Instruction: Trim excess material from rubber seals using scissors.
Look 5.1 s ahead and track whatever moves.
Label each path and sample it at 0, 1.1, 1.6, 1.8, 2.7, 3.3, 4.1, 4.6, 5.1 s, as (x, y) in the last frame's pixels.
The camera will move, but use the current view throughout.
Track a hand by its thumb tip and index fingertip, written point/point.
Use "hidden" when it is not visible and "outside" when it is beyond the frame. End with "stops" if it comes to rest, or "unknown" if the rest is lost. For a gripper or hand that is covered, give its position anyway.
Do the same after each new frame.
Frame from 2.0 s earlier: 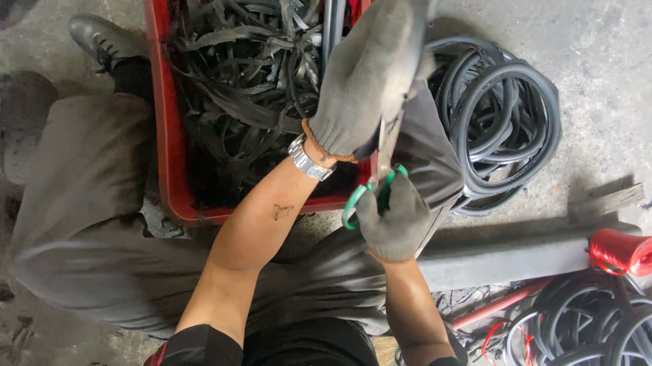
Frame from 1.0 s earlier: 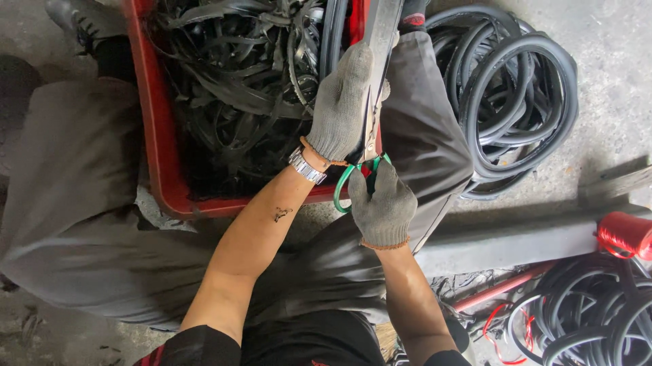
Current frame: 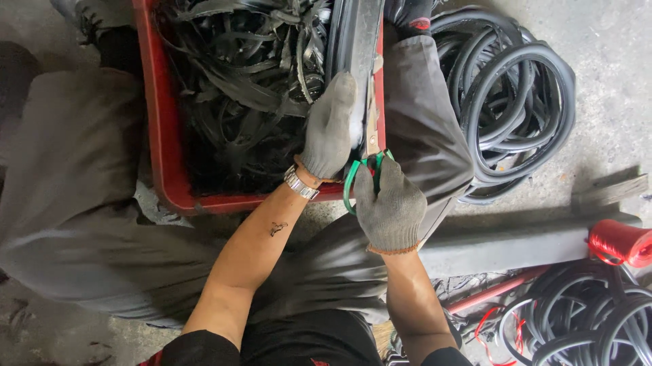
green-handled scissors: (371, 150) (372, 151) (377, 136) (381, 130) (390, 172) (375, 163) (379, 150) (374, 168) (376, 151)
black rubber ring seal: (359, 56) (368, 55) (367, 55) (367, 56) (423, 49) (386, 59) (376, 60) stops
left hand: (347, 88)/(367, 101) (354, 108)/(360, 80) (354, 109)/(359, 82) (357, 112)/(363, 80) outside/(445, 18) (376, 54)/(394, 61) (360, 72)/(389, 81) (361, 87)/(379, 99) (358, 92)/(376, 86)
right hand: (363, 166)/(375, 161) (361, 166)/(376, 165) (369, 149)/(385, 153) (374, 146)/(386, 147) (375, 190)/(397, 171) (362, 177)/(381, 169) (372, 163)/(386, 158) (367, 179)/(381, 172) (363, 168)/(381, 164)

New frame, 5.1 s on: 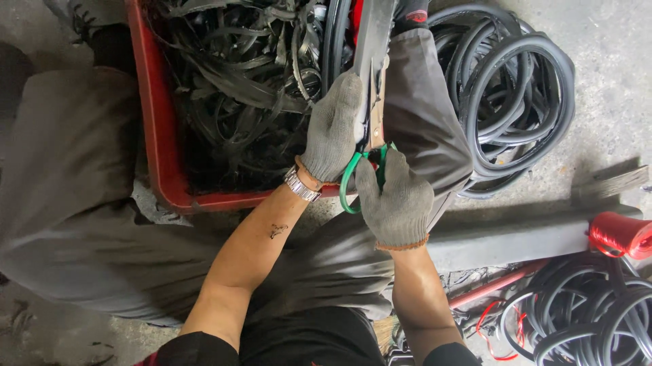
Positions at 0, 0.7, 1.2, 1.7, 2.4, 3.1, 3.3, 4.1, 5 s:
green-handled scissors: (374, 144) (385, 135) (392, 157) (371, 158) (376, 145) (377, 164) (386, 164) (379, 165) (371, 155)
black rubber ring seal: (371, 56) (366, 66) (399, 47) (387, 45) (374, 54) (362, 55) (383, 44) (387, 39) (387, 39)
left hand: (355, 85)/(374, 78) (340, 46)/(360, 27) outside (377, 47)/(377, 17) (364, 51)/(370, 28) outside outside outside (379, 35)/(393, 32)
right hand: (361, 162)/(379, 158) (379, 151)/(392, 148) (381, 176)/(392, 151) (357, 173)/(375, 169) (363, 158)/(378, 156) (371, 177)/(387, 157) (376, 182)/(392, 164) (367, 183)/(390, 161) (358, 171)/(378, 159)

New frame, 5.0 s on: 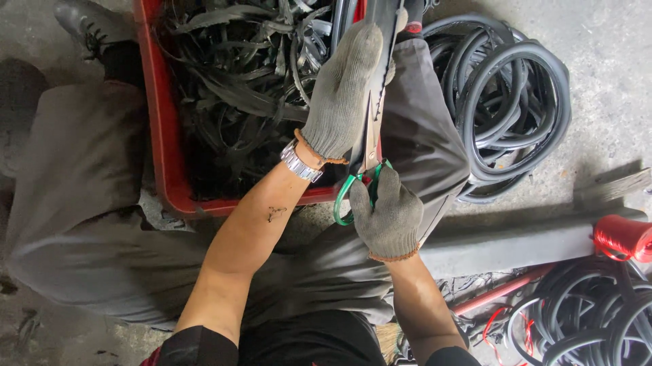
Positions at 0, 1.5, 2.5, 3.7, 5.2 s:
green-handled scissors: (369, 165) (369, 176) (368, 163) (377, 171) (380, 155)
black rubber ring seal: (379, 56) (364, 59) (366, 56) (379, 54) (399, 55)
left hand: (371, 53)/(385, 49) outside outside/(402, 3) outside (388, 69)/(393, 78)
right hand: (356, 181)/(376, 169) (361, 196)/(371, 177) (357, 175)/(377, 162) (367, 185)/(385, 168) (365, 169)/(385, 154)

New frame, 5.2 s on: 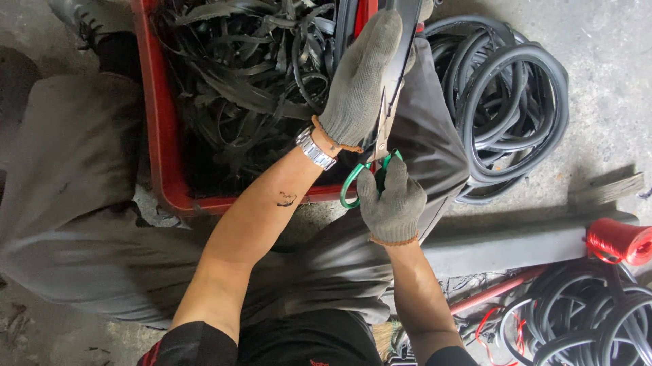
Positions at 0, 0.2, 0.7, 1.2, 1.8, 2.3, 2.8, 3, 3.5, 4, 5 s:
green-handled scissors: (379, 155) (380, 152) (383, 150) (374, 172) (384, 147) (388, 137) (398, 153) (396, 165) (374, 167) (373, 156) (392, 170)
black rubber ring seal: (399, 53) (397, 52) (383, 53) (382, 57) (382, 56) (378, 56) (381, 72) (389, 69) (383, 67) (377, 61) (387, 48)
left hand: (388, 67)/(393, 77) (382, 64)/(393, 71) (372, 47)/(405, 35) (365, 60)/(398, 50) (371, 84)/(399, 70) (370, 92)/(387, 78) (364, 28)/(366, 3) (370, 25)/(373, 0) (363, 40)/(365, 18) (324, 71)/(327, 52) (324, 70)/(328, 53)
right hand: (364, 168)/(384, 154) (368, 167)/(386, 155) (374, 165)/(390, 151) (362, 187)/(379, 179) (373, 161)/(391, 156) (379, 155)/(394, 150) (398, 167)/(398, 154) (397, 179)/(393, 166) (360, 178)/(379, 175) (361, 170)/(384, 159) (384, 186)/(388, 171)

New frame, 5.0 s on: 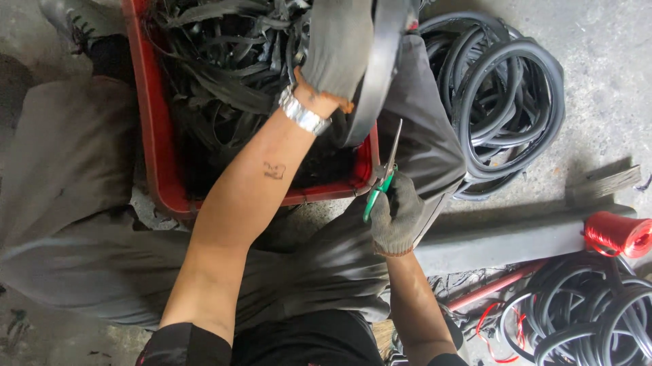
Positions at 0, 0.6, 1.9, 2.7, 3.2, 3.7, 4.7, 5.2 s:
green-handled scissors: (387, 173) (379, 160) (372, 190) (374, 168) (369, 169) (369, 163) (372, 181) (379, 158)
black rubber ring seal: (379, 53) (348, 53) (373, 68) (378, 66) (371, 69) (367, 69) (371, 73) (376, 68)
left hand: (317, 76)/(321, 59) (314, 73)/(319, 57) (359, 59)/(381, 45) (360, 54)/(390, 44) (353, 54)/(378, 49) (350, 67)/(360, 47) (356, 72)/(383, 63) (365, 98)/(376, 78)
right hand: (380, 189)/(383, 173) (364, 177)/(390, 163) (368, 207)/(382, 191) (363, 181)/(376, 172) (357, 181)/(373, 171) (356, 182)/(378, 165) (360, 197)/(379, 184) (370, 178)/(389, 161)

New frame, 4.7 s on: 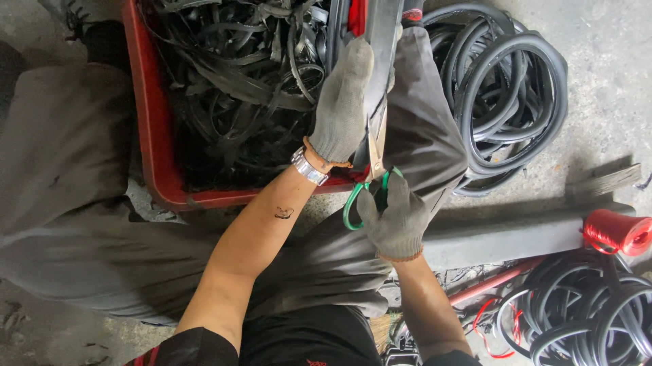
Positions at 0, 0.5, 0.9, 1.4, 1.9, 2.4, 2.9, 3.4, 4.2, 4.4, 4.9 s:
green-handled scissors: (375, 171) (383, 147) (390, 138) (385, 162) (383, 162) (370, 149) (375, 137) (379, 132) (343, 108) (333, 85) (333, 45)
black rubber ring seal: (379, 56) (384, 50) (381, 52) (380, 55) (429, 34) (392, 33) (382, 32) (376, 33) (249, 60) (220, 67) (135, 85)
red bin of rubber scraps: (251, 82) (251, 82) (251, 82) (251, 82) (251, 82) (251, 82) (251, 82) (251, 82) (246, 69) (240, 72) (238, 72)
left hand: (363, 54)/(391, 46) (372, 82)/(383, 62) (372, 85)/(394, 77) outside outside (378, 18)/(397, 1) (368, 34)/(385, 17) (366, 46)/(380, 22) (160, 65)/(213, 64) (90, 73)/(147, 65) outside/(42, 94)
right hand: (362, 188)/(382, 174) (373, 168)/(393, 151) (381, 158)/(396, 144) (381, 177)/(392, 167) (371, 175)/(388, 164) (358, 165)/(377, 156) (363, 155)/(382, 147) (370, 149)/(385, 147) (340, 131)/(352, 130) (323, 112)/(339, 103) (318, 81)/(345, 51)

